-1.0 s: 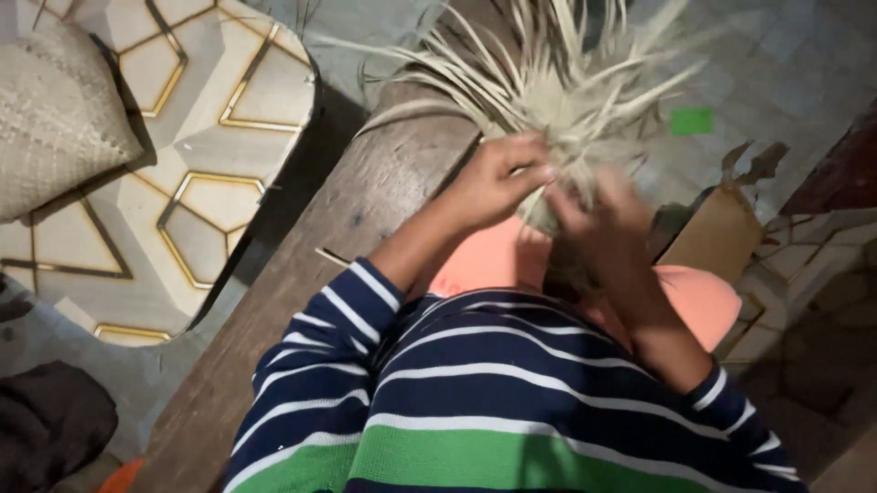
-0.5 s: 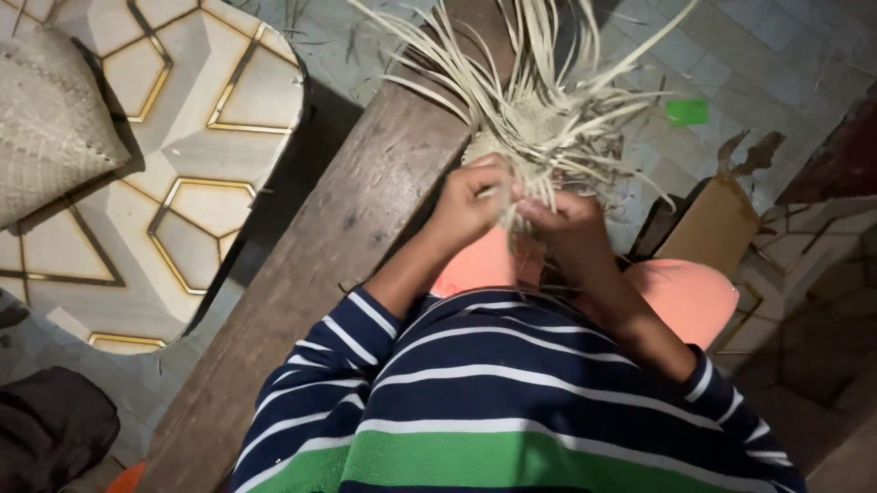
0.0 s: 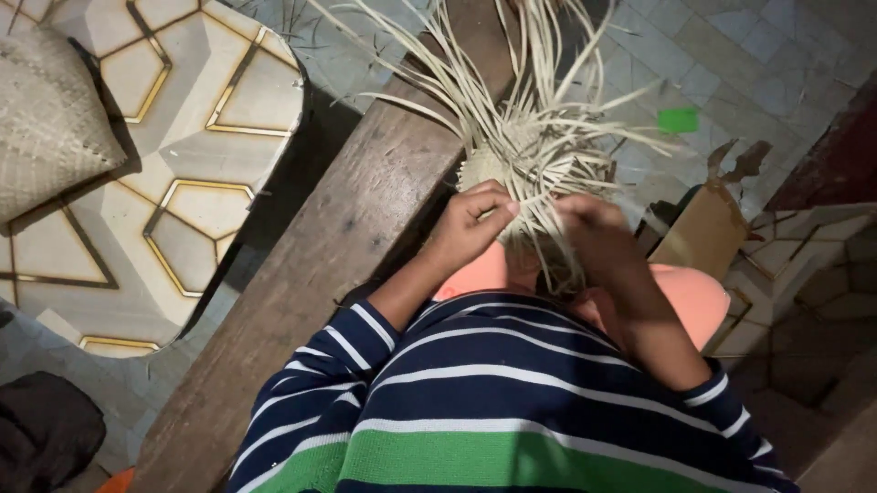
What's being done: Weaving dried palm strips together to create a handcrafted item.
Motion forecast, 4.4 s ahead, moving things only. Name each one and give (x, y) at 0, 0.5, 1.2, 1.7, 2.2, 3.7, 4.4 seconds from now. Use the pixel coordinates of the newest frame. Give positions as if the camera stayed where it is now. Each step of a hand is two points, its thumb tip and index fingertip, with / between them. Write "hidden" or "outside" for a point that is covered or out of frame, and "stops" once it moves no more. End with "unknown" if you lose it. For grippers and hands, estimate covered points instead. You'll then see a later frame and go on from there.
left hand: (516, 207)/(516, 215) (522, 220)/(524, 219) (527, 230)/(532, 226) (527, 221)/(533, 219) (529, 215)/(533, 211) (528, 218)/(527, 212) (522, 198)/(530, 192)
right hand: (560, 211)/(557, 214) (553, 218)/(553, 230) (531, 225)/(534, 214) (535, 218)/(532, 216) (564, 244)/(543, 236) (536, 192)/(536, 197) (539, 232)/(539, 229)

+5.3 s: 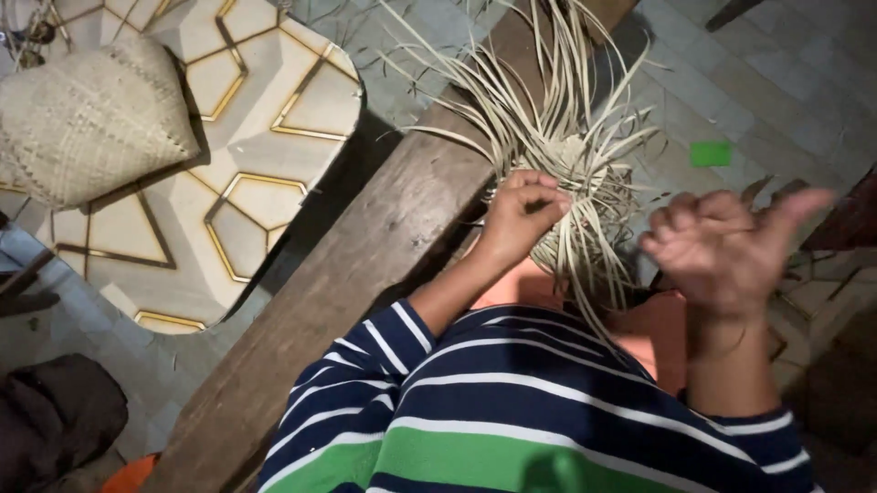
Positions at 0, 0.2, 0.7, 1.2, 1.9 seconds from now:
right hand: (793, 207)/(691, 215) (590, 221)/(593, 221) (580, 237)/(571, 227) (577, 241)/(573, 242) (572, 235)/(572, 239)

